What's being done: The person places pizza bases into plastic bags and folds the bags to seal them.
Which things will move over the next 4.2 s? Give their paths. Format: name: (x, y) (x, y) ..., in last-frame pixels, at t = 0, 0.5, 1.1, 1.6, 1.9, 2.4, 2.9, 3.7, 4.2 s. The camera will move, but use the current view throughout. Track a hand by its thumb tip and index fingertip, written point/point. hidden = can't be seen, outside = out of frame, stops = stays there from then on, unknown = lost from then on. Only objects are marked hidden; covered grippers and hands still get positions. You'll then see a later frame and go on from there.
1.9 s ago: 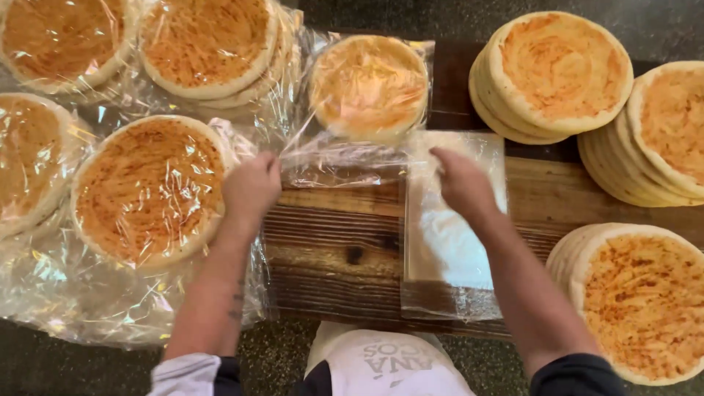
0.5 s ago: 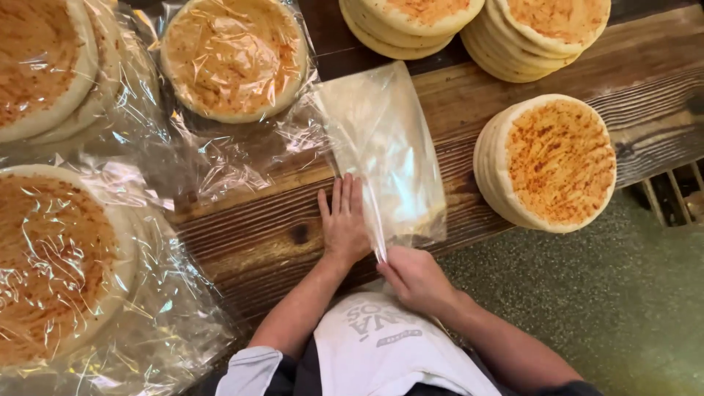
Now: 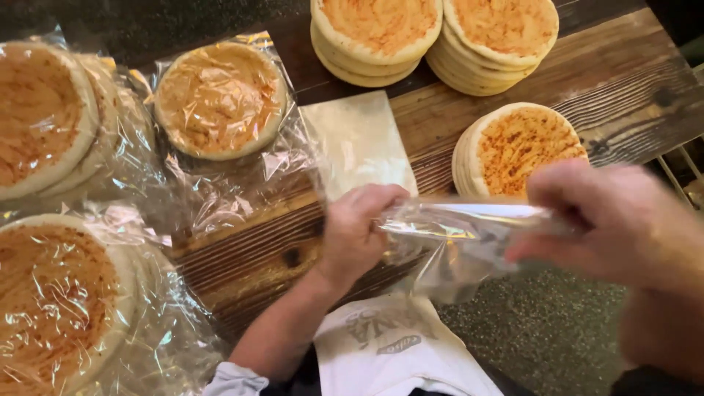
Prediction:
pizza base with dark speckled sauce: (528, 148) (528, 148) (528, 148) (528, 148) (528, 148) (528, 148) (528, 148) (537, 167) (406, 234)
clear plastic bag: (456, 244) (349, 184) (348, 162) (346, 168) (350, 172) (363, 158) (351, 173) (357, 169) (356, 168)
left hand: (398, 204)/(406, 195) (393, 178)/(388, 153) (398, 216)/(389, 217) (397, 221)/(393, 208) (398, 217)/(394, 210) (365, 151)/(367, 143) (295, 203)/(298, 200) (357, 191)/(356, 199) (349, 185)/(349, 187)
right hand: (515, 246)/(538, 219) (424, 166)/(428, 163) (427, 221)/(428, 214) (400, 207)/(401, 214) (388, 205)/(399, 218) (393, 216)/(406, 194) (419, 183)/(425, 179) (564, 149)/(579, 140) (461, 203)/(463, 188)

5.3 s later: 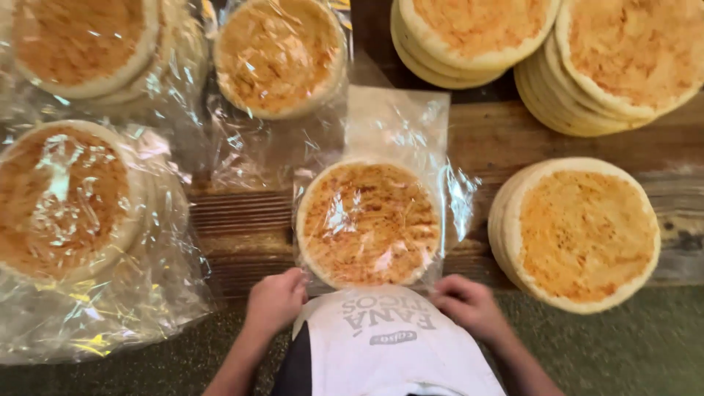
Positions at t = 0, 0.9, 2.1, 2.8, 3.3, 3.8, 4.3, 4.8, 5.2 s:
pizza base with dark speckled sauce: (370, 225) (269, 43) (266, 61) stops
clear plastic bag: (372, 225) (282, 90) (267, 96) stops
clear plastic bag: hidden (351, 187) (394, 163) (391, 189) (393, 186) (405, 187) (402, 175) (397, 162) (386, 171)
left hand: (299, 284)/(299, 285) (169, 152)/(176, 145) (390, 231)/(386, 229) (411, 243)/(409, 231) (394, 219)/(395, 216) (401, 245)/(403, 209) (418, 252)/(416, 236) (409, 190)/(410, 181) (305, 212)/(310, 202)
right hand: (436, 299)/(434, 300) (378, 127)/(376, 123) (428, 245)/(432, 251) (418, 229)/(418, 238) (446, 254)/(459, 259) (448, 249)/(448, 253) (411, 226)/(416, 242) (408, 232)/(429, 208) (453, 222)/(457, 229)

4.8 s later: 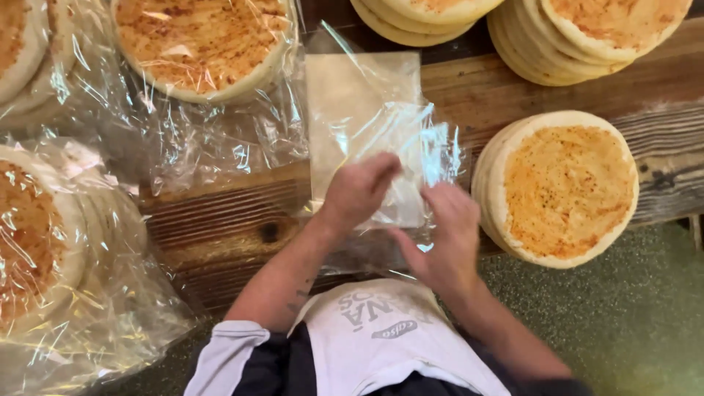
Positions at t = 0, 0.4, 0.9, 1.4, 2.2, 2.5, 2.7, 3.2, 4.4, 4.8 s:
pizza base with pale sauce: (565, 189) (565, 189) (565, 189) (565, 194) (365, 236) (365, 236) (364, 236) (367, 219) (180, 12) (196, 27)
clear plastic bag: (376, 143) (364, 151) (366, 155) (375, 151) (368, 150) (374, 135) (365, 156) (366, 227) (198, 55) (207, 75)
clear plastic bag: hidden hidden hidden hidden hidden hidden hidden hidden (359, 168) (373, 156)
left hand: (394, 174)/(393, 163) (283, 208)/(287, 197) (347, 166)/(348, 164) (369, 177)/(367, 167) (343, 192)/(348, 186) (313, 184)/(312, 177) (283, 208)/(276, 207) (281, 328)/(293, 335) (224, 130)/(195, 89) (377, 225)/(374, 209)
right hand: (399, 222)/(419, 195) (440, 196)/(446, 204) (463, 222)/(477, 204) (614, 190)/(641, 187) (431, 222)/(445, 202) (428, 184)/(434, 181) (433, 209)/(435, 208) (479, 284)/(477, 281) (350, 199)/(353, 167) (389, 163)/(388, 153)

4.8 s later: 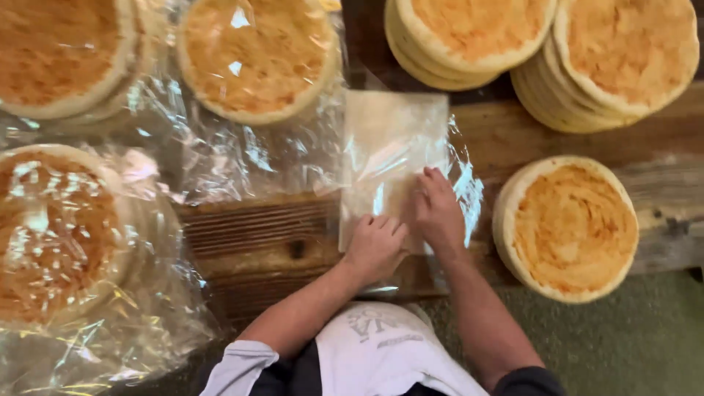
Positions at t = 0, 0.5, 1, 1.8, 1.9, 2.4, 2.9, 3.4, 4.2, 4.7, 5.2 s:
pizza base with swirled sauce: (571, 229) (571, 229) (571, 229) (571, 229) (571, 229) (571, 229) (571, 229) (571, 229) (571, 229) (583, 240) (400, 277)
clear plastic bag: (401, 187) (396, 195) (397, 190) (399, 193) (400, 193) (404, 197) (405, 185) (398, 179) (392, 178) (395, 181) (396, 173)
left hand: (400, 252)/(399, 237) (416, 253)/(412, 250) (394, 251)/(391, 244) (395, 225)/(397, 192) (396, 220)/(402, 187) (412, 240)/(415, 237) (418, 219)/(424, 204) (345, 240)/(353, 223) (375, 184)/(370, 177) (393, 192)/(390, 190) (385, 190)/(387, 190)
right hand: (417, 195)/(416, 186) (456, 259)/(448, 252) (448, 264)/(449, 257) (449, 257)/(453, 259) (448, 253)/(453, 258) (424, 238)/(426, 253) (411, 229)/(427, 212) (463, 217)/(458, 214) (512, 219)/(536, 201) (636, 249)/(656, 234) (457, 254)/(460, 238)

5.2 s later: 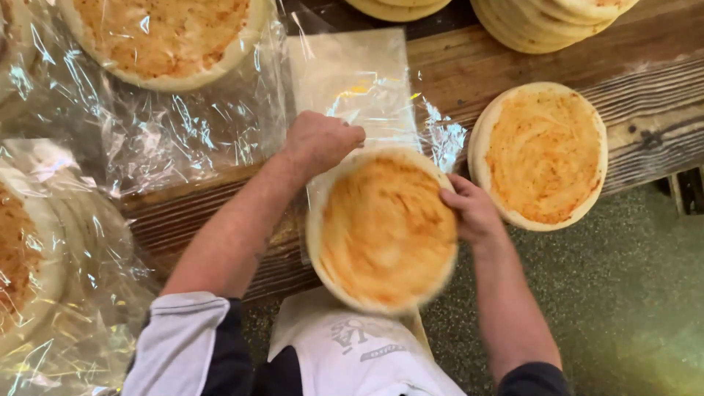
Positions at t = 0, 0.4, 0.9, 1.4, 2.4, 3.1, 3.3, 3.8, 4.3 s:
pizza base with swirled sauce: (384, 231) (371, 197) (367, 194) (389, 191) (413, 167) outside outside stops
clear plastic bag: (363, 121) (363, 112) (367, 137) (379, 145) (422, 217) outside (177, 27) stops
clear plastic bag: hidden hidden hidden hidden (362, 134) (362, 134) (362, 134) (370, 137) (384, 136)
left hand: (352, 139)/(355, 139) (317, 141)/(322, 135) (287, 211)/(284, 216) (341, 180)/(317, 155) (206, 307)/(242, 300) outside (150, 165)/(113, 145) (383, 201)/(375, 183) (385, 204)/(376, 192)
right hand: (440, 196)/(441, 179) (430, 148)/(436, 147) (437, 225)/(441, 223) (463, 199)/(460, 189) (583, 229)/(573, 231) outside (302, 92)/(303, 80) (382, 131)/(382, 117) (430, 174)/(429, 173)

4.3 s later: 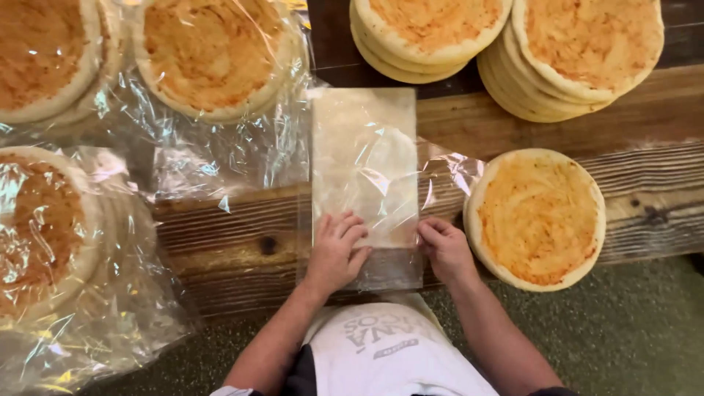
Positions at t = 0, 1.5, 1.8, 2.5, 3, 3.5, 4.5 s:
pizza base with light orange sauce: (537, 219) (537, 219) (537, 219) (537, 219) (533, 223) (571, 294) (384, 247)
clear plastic bag: (380, 187) (334, 191) (347, 198) (370, 178) (370, 170) (376, 166) (377, 157)
left hand: (373, 247)/(365, 236) (350, 175)/(357, 179) (358, 228)/(366, 218) (335, 185)/(348, 178) (355, 200)/(356, 198) (377, 197)/(382, 193) (310, 214)/(307, 208)
right hand: (421, 226)/(420, 225) (405, 271)/(413, 270) (413, 224)/(419, 226) (473, 205)/(479, 193) (560, 200)/(603, 197) (661, 345)/(674, 324) (445, 215)/(451, 216)

